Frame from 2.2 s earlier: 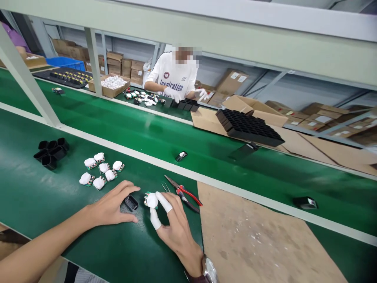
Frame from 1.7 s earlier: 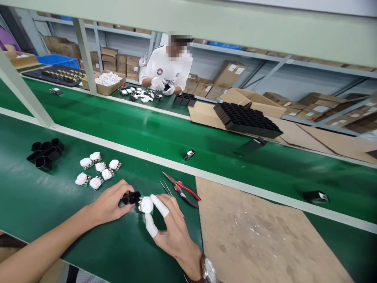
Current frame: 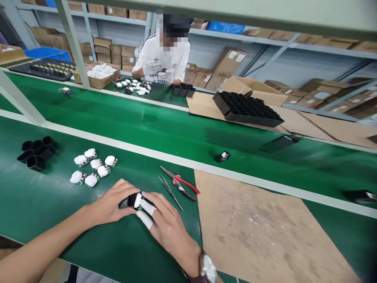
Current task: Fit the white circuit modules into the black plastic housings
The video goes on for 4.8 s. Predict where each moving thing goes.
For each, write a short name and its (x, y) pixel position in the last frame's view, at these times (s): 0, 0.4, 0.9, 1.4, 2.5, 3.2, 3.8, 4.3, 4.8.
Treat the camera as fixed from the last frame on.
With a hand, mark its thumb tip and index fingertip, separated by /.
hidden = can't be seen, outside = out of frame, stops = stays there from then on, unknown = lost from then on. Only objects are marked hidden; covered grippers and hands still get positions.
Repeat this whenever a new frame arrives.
black plastic housing: (129, 201) (126, 204) (133, 200) (131, 206) (126, 206) (129, 204) (131, 200) (110, 128) (134, 142)
white circuit module: (138, 201) (130, 204) (129, 197) (118, 212) (105, 208) (110, 207) (125, 200) (129, 167) (133, 140)
metal tweezers: (171, 193) (171, 193) (171, 193) (136, 203) (129, 203) (139, 199) (146, 196) (163, 185) (155, 184)
left hand: (136, 208)/(142, 191) (130, 208)/(139, 194) (130, 206)/(137, 207) (133, 217)/(138, 188) (126, 212)/(138, 185) (127, 212)/(138, 191) (128, 199)/(129, 197) (114, 130)/(114, 129) (40, 163)/(32, 161)
right hand: (144, 211)/(139, 201) (142, 210)/(138, 200) (149, 203)/(145, 190) (158, 205)/(149, 199) (151, 210)/(146, 216) (160, 205)/(153, 207) (149, 202)/(146, 191) (177, 197)/(165, 190) (153, 198)/(142, 189)

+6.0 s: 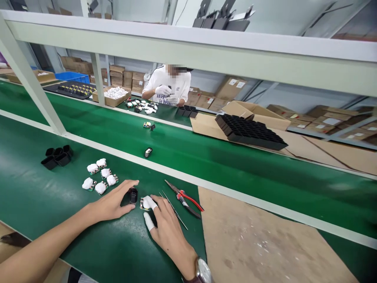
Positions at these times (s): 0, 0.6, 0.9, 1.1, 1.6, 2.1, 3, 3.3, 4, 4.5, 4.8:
black plastic housing: (130, 197) (125, 206) (126, 206) (128, 206) (132, 204) (133, 208) (132, 208) (138, 208) (119, 143) (125, 148) (125, 148)
white circuit module: (145, 203) (146, 203) (146, 203) (145, 203) (141, 207) (141, 209) (139, 204) (140, 205) (130, 166) (125, 146) (125, 146)
left hand: (133, 205)/(139, 182) (131, 226)/(137, 189) (128, 223)/(137, 199) (130, 221)/(139, 200) (135, 214)/(142, 197) (136, 214)/(144, 200) (134, 214)/(142, 214) (135, 214)/(140, 216) (127, 145)/(125, 142) (67, 158)/(62, 157) (70, 162)/(67, 166)
right hand: (152, 211)/(146, 200) (153, 208)/(150, 197) (153, 210)/(147, 198) (153, 210)/(149, 198) (149, 218)/(142, 204) (148, 220)/(141, 214) (146, 217)/(139, 207) (159, 208)/(155, 197) (175, 210)/(166, 202) (148, 205)/(142, 195) (111, 189)/(111, 184)

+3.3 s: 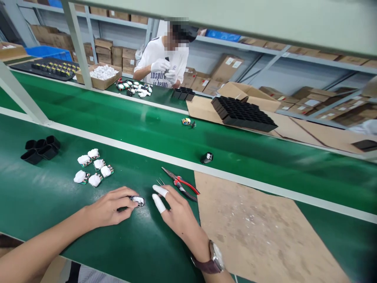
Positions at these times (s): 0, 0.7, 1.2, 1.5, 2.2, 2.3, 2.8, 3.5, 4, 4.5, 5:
black plastic housing: (135, 202) (103, 131) (264, 172) stops
white circuit module: (138, 200) (203, 185) (270, 169) stops
black plastic housing: (47, 153) (47, 153) (41, 152) (49, 150) (126, 190) (126, 192) (129, 193) (127, 197) (126, 199) (129, 201) (134, 187)
white circuit module: (106, 171) (106, 171) (106, 171) (104, 171) (146, 193) (146, 193) (140, 198) (136, 199) (134, 197) (135, 199) (128, 166)
left hand: (133, 206)/(139, 207) (119, 134)/(118, 131) (51, 152)/(45, 151) (54, 157)/(51, 161) (134, 202)/(134, 181) (134, 204)/(135, 178) (129, 199)/(136, 179) (129, 202)/(138, 183) (130, 207)/(139, 182) (131, 206)/(135, 207) (127, 184)/(121, 186)
right hand: (158, 197)/(153, 187) (173, 196)/(164, 190) (146, 195)/(139, 186) (105, 182)/(105, 176) (151, 200)/(147, 191) (152, 200)/(147, 191) (148, 205)/(144, 194) (145, 206)/(138, 196) (138, 209)/(136, 201) (142, 207)/(136, 198) (150, 204)/(145, 191)

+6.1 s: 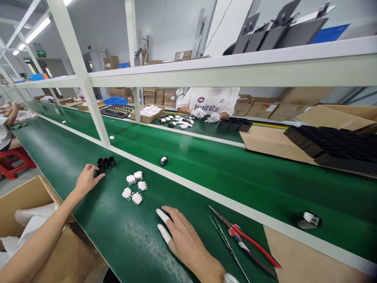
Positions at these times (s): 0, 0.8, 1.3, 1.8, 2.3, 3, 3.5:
black plastic housing: (100, 171) (155, 214) (167, 213) (167, 221) (172, 222) (174, 228) (171, 231)
white circuit module: (137, 198) (178, 235) (183, 229) (190, 229) (186, 233) (183, 232) (180, 231)
left hand: (103, 173)/(98, 172) (164, 229)/(157, 218) (169, 235)/(174, 205) (164, 221)/(182, 217) (172, 228)/(180, 205) (171, 232)/(186, 212) (175, 238)/(186, 212)
right hand: (165, 223)/(158, 212) (187, 246)/(175, 226) (192, 239)/(185, 225) (198, 240)/(194, 219) (195, 245)/(192, 225) (190, 247)/(187, 220) (189, 248)/(184, 232)

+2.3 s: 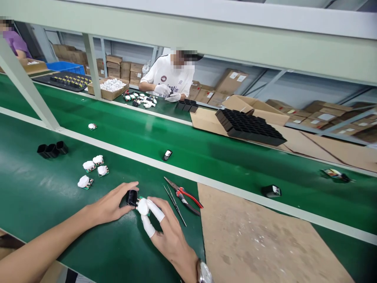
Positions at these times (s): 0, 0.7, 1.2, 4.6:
black plastic housing: (132, 198) (133, 203) stops
left hand: (132, 205)/(138, 182) (130, 208)/(144, 188) (134, 213)/(143, 187) (138, 218)/(143, 193)
right hand: (149, 214)/(147, 200) (146, 216)/(143, 195) (145, 218)/(140, 207) (157, 210)/(153, 201)

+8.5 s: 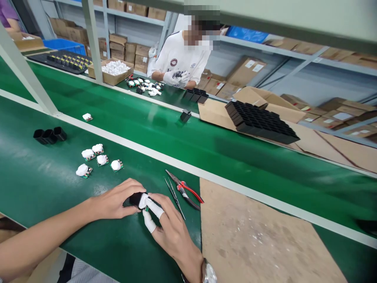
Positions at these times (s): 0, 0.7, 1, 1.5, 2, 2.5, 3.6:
black plastic housing: (135, 200) (133, 203) (146, 199) (160, 162) (158, 139) stops
white circuit module: (143, 201) (144, 199) (150, 199) (162, 159) (160, 136) stops
white circuit module: (87, 117) (87, 117) (87, 117) (87, 117) (120, 127) (132, 192) (135, 196)
black plastic housing: (39, 137) (39, 137) (39, 137) (39, 137) (39, 137) (39, 137) (123, 181)
left hand: (139, 209)/(148, 193) (133, 205)/(142, 204) (136, 205)/(142, 207) (138, 158)/(134, 155) (127, 126)/(125, 121) (123, 190)/(130, 169) (128, 188)/(129, 185)
right hand: (151, 212)/(145, 200) (150, 209)/(142, 200) (148, 208)/(142, 195) (179, 196)/(168, 190) (174, 198)/(165, 193) (159, 203)/(149, 194) (141, 203)/(133, 189)

